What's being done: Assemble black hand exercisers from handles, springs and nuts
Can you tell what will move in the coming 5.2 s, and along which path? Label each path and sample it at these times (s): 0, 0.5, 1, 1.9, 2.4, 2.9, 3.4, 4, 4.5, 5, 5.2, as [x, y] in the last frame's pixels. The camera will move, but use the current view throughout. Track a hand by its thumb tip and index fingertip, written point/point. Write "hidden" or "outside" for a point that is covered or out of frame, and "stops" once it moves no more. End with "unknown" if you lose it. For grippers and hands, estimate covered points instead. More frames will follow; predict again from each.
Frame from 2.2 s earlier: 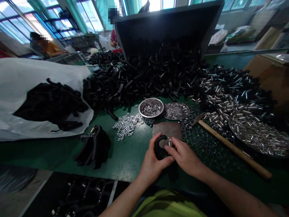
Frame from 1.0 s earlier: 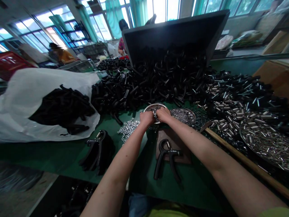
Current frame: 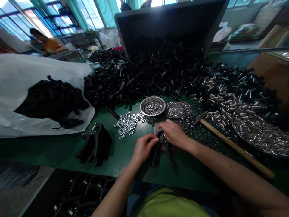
black hand exerciser: [163, 145] [166, 144] [166, 144] [165, 144] [164, 140] [166, 138] [166, 140] [166, 140] [166, 141] stops
wooden-handled hammer: [230, 143] [229, 142] [235, 140] [199, 151] [221, 153] [226, 149] [230, 146] stops
left hand: [158, 139]/[158, 141] [164, 141]/[164, 141] [161, 146]/[164, 140] [157, 149]/[161, 138] [160, 146]/[160, 136] [173, 147]/[173, 137] [170, 109]/[169, 111] [170, 113]/[168, 113] [157, 134]/[155, 135] [163, 133]/[160, 135] [166, 135]/[163, 135]
right hand: [163, 131]/[159, 131] [210, 131]/[213, 126] [214, 129]/[214, 125] [183, 141]/[177, 131] [202, 142]/[197, 131] [190, 120]/[187, 119] [175, 111]/[174, 112] [173, 125]/[172, 126] [170, 127]/[169, 128] stops

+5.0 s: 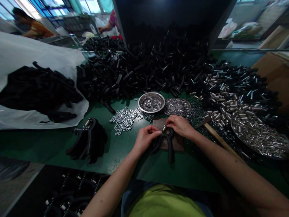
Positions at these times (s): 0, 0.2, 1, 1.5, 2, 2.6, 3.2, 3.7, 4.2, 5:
black hand exerciser: [165, 139] [166, 139] [165, 139] [166, 139] [166, 139] [165, 139] [165, 138] [164, 138] [83, 131] [80, 129]
wooden-handled hammer: [229, 148] [229, 148] [235, 152] [204, 151] [204, 148] [211, 162] [199, 147] [212, 147] [216, 145] [221, 142]
left hand: [162, 132]/[159, 133] [165, 134]/[162, 134] [168, 136]/[165, 134] [169, 137]/[164, 134] [168, 137]/[164, 133] [159, 145]/[158, 144] [159, 145]/[159, 144] [158, 143]/[155, 142] [76, 135]/[74, 133] [158, 89]/[157, 87]
right hand: [168, 125]/[167, 126] [168, 125]/[167, 125] [220, 139]/[220, 136] [190, 136]/[181, 125] [190, 134]/[183, 125] [197, 151]/[187, 135] [189, 136]/[181, 123] [198, 138]/[194, 126] unknown

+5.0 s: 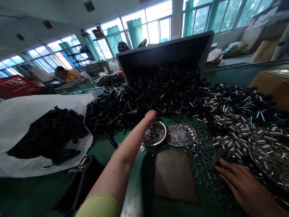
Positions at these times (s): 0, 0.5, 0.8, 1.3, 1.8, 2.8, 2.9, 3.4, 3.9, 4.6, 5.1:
wooden-handled hammer: [246, 184] [277, 215] stops
short black L-shaped handle: hidden [152, 110] [145, 133] [122, 168] [133, 166] [158, 204] [159, 208] outside outside outside hidden
silver coil spring: hidden hidden hidden hidden [197, 194] [177, 206] [177, 202] [180, 204] [186, 210] [183, 191] hidden
left hand: [158, 116]/[157, 114] [158, 111]/[154, 108] [142, 138]/[146, 135] [128, 171]/[128, 168] [129, 168]/[131, 166] [173, 215]/[171, 200] [172, 214]/[171, 202] [187, 215]/[181, 210] outside [176, 191]/[188, 209] unknown
right hand: [223, 177]/[215, 168] [224, 150]/[217, 148] [217, 145]/[216, 147] [220, 142]/[217, 134] [195, 194]/[196, 188] [172, 215]/[172, 201] [174, 208]/[174, 192] [180, 209]/[175, 197] [197, 187]/[194, 187] [188, 196]/[187, 200] [188, 192]/[182, 193]

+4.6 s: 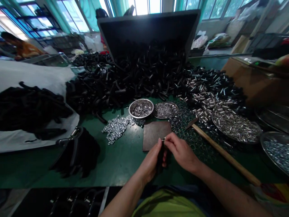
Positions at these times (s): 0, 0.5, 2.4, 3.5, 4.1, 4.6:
short black L-shaped handle: [161, 154] hidden [148, 145] [148, 136] [154, 139] [154, 140]
silver coil spring: [164, 139] hidden [144, 133] [151, 125] [159, 131] [158, 131]
right hand: [167, 140]/[167, 143] [167, 138]/[163, 141] [156, 144]/[154, 142] [154, 131]/[155, 137] [142, 110]/[142, 110] [156, 126]/[154, 128]

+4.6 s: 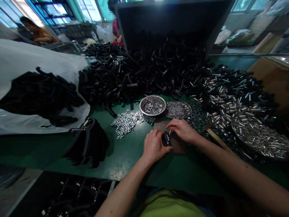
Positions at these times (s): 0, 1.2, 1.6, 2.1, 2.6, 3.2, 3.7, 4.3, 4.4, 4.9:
wooden-handled hammer: [230, 152] [230, 152] [230, 152] [230, 152] [230, 152] [225, 151] [231, 150] [208, 154] [216, 152] [229, 149]
short black L-shaped handle: [165, 140] [165, 142] [159, 134] [161, 143] [160, 142] [164, 142] [164, 140] [164, 140] [165, 138] [176, 136]
adjusting screw with black knob: [168, 142] hidden hidden [153, 133] hidden hidden [167, 143] [174, 140] [175, 139] [182, 135]
silver coil spring: [170, 132] [170, 133] [168, 130] [162, 127] [166, 131] [171, 135] [171, 133] [172, 134] [172, 134] hidden
left hand: [171, 148]/[165, 135] [172, 149]/[169, 133] [170, 137]/[163, 128] [154, 130]/[162, 134] [161, 133]/[165, 132] [171, 149]/[166, 134] [171, 148]/[164, 136] [171, 148]/[163, 136] [171, 148]/[163, 136] [182, 143]/[174, 133]
right hand: [169, 127]/[166, 128] [171, 113]/[170, 112] [177, 108]/[175, 107] [169, 132]/[169, 133] [170, 134]/[164, 130] [194, 133]/[190, 128] [213, 133]/[208, 124] [188, 140]/[180, 129] [193, 137]/[187, 126] [188, 135]/[183, 126]

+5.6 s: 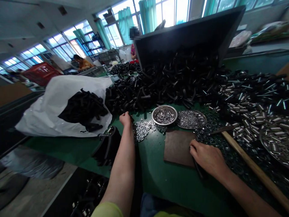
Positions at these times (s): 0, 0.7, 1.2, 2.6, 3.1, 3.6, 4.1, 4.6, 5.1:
short black L-shaped handle: [198, 162] [195, 172] [189, 170] [188, 174] [184, 167] stops
black hooked handle: [126, 114] [174, 156] [173, 154] [174, 158] [170, 157] [170, 157] [170, 157] [172, 153] [175, 143]
adjusting screw with black knob: hidden hidden [190, 160] hidden [190, 155] stops
silver coil spring: hidden [190, 148] [186, 148] [183, 152] [179, 146] stops
left hand: [129, 108]/[130, 109] [203, 177]/[185, 156] [194, 168]/[180, 146] [188, 173]/[179, 147] [161, 120]/[160, 118] [162, 116]/[162, 116] [172, 150]/[171, 151] [177, 149]/[176, 150] [179, 153]/[178, 152]
right hand: [193, 146]/[193, 149] [198, 161]/[192, 164] [197, 155]/[192, 156] [179, 156]/[180, 156] [166, 117]/[168, 116] [170, 116]/[169, 116] [179, 138]/[178, 140] [181, 142]/[178, 140] [235, 150]/[235, 141]

